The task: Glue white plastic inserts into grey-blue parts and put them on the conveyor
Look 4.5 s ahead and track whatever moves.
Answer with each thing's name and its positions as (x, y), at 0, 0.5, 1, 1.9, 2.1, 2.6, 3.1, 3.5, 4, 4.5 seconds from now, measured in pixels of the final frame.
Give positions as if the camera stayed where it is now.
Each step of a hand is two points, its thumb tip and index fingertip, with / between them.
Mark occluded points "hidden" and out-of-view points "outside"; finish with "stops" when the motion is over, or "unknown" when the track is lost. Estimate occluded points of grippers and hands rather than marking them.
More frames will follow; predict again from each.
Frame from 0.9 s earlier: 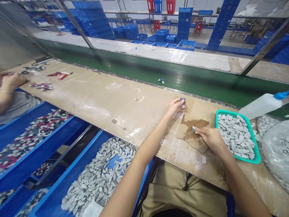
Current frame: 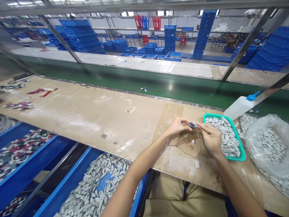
grey-blue plastic part: (192, 125) (190, 126) (185, 124) (173, 102) (174, 97) (167, 91) stops
white plastic insert: hidden hidden hidden hidden hidden (214, 124) (189, 134) (186, 134) (184, 134) (184, 133)
left hand: (193, 132)/(192, 125) (192, 130)/(193, 125) (194, 125)/(192, 118) (179, 98)/(179, 99) (179, 92)/(179, 92) (181, 105)/(181, 100) (173, 103)/(173, 99) (173, 106)/(173, 99) stops
right hand: (200, 127)/(195, 123) (200, 131)/(190, 126) (201, 126)/(195, 120) (209, 129)/(207, 127) (210, 129)/(209, 128) (212, 124)/(210, 122) (193, 135)/(188, 133) (189, 133)/(187, 132) (186, 135)/(184, 135) (186, 134)/(185, 133)

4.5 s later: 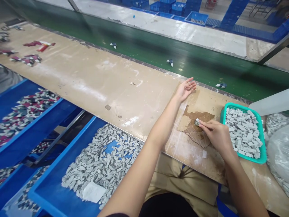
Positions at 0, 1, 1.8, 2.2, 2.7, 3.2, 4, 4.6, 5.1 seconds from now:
grey-blue plastic part: (221, 86) (213, 76) (202, 114) (207, 118) (203, 117) (193, 107) (181, 80) (174, 66) (174, 66)
white plastic insert: (197, 121) (201, 120) (215, 115) (212, 115) (206, 115) hidden hidden hidden hidden
left hand: (190, 87)/(193, 78) (215, 75)/(215, 75) (205, 120)/(203, 114) (209, 125)/(207, 118) (209, 123)/(207, 118) (198, 110)/(200, 101) unknown
right hand: (201, 123)/(197, 121) (205, 121)/(198, 120) (221, 119)/(215, 114) (221, 121)/(214, 116) (214, 121)/(207, 115) (244, 114)/(238, 108) (233, 123)/(227, 117) (235, 122)/(231, 122) (213, 121)/(210, 121)

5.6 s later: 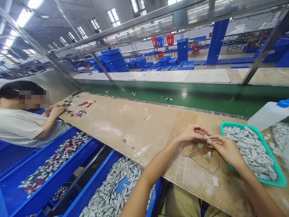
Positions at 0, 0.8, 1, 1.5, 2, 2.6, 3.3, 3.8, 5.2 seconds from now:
grey-blue plastic part: hidden hidden hidden hidden hidden hidden (217, 114) (217, 114) (236, 103)
white plastic insert: (207, 139) (207, 138) (207, 138) (209, 136) (206, 136) (202, 141) (199, 143) (198, 143) (202, 142)
left hand: (208, 141)/(208, 134) (208, 139)/(207, 133) (208, 136)/(207, 132) (209, 135)/(206, 136) (205, 131)/(202, 131) (184, 116)/(184, 117) (184, 116)/(184, 117) (184, 116)/(184, 117) (227, 106)/(224, 105)
right hand: (207, 140)/(208, 140) (206, 140)/(209, 139) (207, 140)/(210, 140) (209, 138)/(212, 138) (206, 139)/(206, 137) (205, 142)/(202, 142) (200, 146)/(200, 148) (200, 147)/(200, 149) (205, 144)/(203, 150)

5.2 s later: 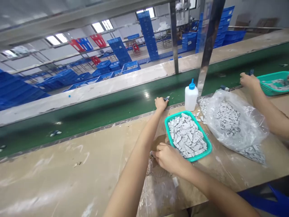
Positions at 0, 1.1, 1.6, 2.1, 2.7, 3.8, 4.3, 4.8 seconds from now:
grey-blue plastic part: (166, 99) (105, 174) (125, 172) (127, 169) (117, 179) hidden (96, 127) (96, 127)
white plastic insert: (154, 154) (150, 149) (150, 150) (152, 149) (152, 149) hidden hidden hidden
left hand: (169, 100)/(166, 100) (147, 148)/(148, 141) (155, 159)/(156, 149) (156, 157)/(158, 147) (153, 155)/(155, 140) unknown
right hand: (156, 155)/(158, 160) (155, 152)/(150, 149) (158, 150)/(149, 150) (159, 149)/(150, 150) (156, 152)/(150, 149) (176, 135)/(173, 128) (178, 134)/(175, 127) (176, 133)/(172, 132)

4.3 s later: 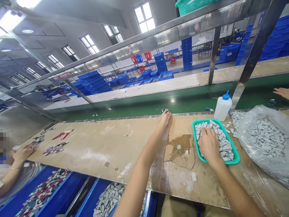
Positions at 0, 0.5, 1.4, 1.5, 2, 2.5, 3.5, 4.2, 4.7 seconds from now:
grey-blue plastic part: (209, 110) (209, 110) (209, 110) (209, 110) (185, 105) (166, 127) (152, 134) (158, 139) (163, 144)
white plastic insert: hidden hidden (195, 130) (194, 131) (193, 131) (180, 140) (175, 146) (177, 141) (176, 141)
left hand: (170, 113)/(167, 109) (197, 121)/(201, 117) (192, 123)/(192, 124) (191, 118)/(190, 117) (188, 108)/(186, 107) (172, 127)/(171, 125) (166, 129)/(167, 128) (173, 139)/(173, 136) (178, 148)/(178, 142)
right hand: (203, 135)/(201, 129) (202, 134)/(197, 132) (195, 132)/(194, 131) (196, 133)/(193, 130) (198, 133)/(193, 131) (182, 142)/(180, 140) (176, 149)/(177, 149) (179, 143)/(177, 140) (181, 143)/(177, 140)

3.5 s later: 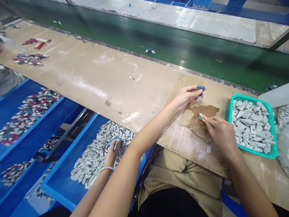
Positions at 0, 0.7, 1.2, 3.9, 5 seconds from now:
grey-blue plastic part: (201, 90) (205, 102) (216, 113) (199, 64) (180, 60)
grey-blue plastic part: (272, 88) (272, 88) (272, 88) (272, 88) (193, 94)
white plastic insert: (201, 116) (212, 112) (216, 113) hidden hidden
left hand: (204, 91)/(203, 90) (204, 107)/(204, 103) (210, 121)/(211, 114) (204, 53)/(200, 55) (214, 94)/(211, 83)
right hand: (203, 120)/(201, 119) (216, 116)/(213, 111) (222, 118)/(219, 111) (251, 113)/(242, 114) (246, 115)/(232, 112)

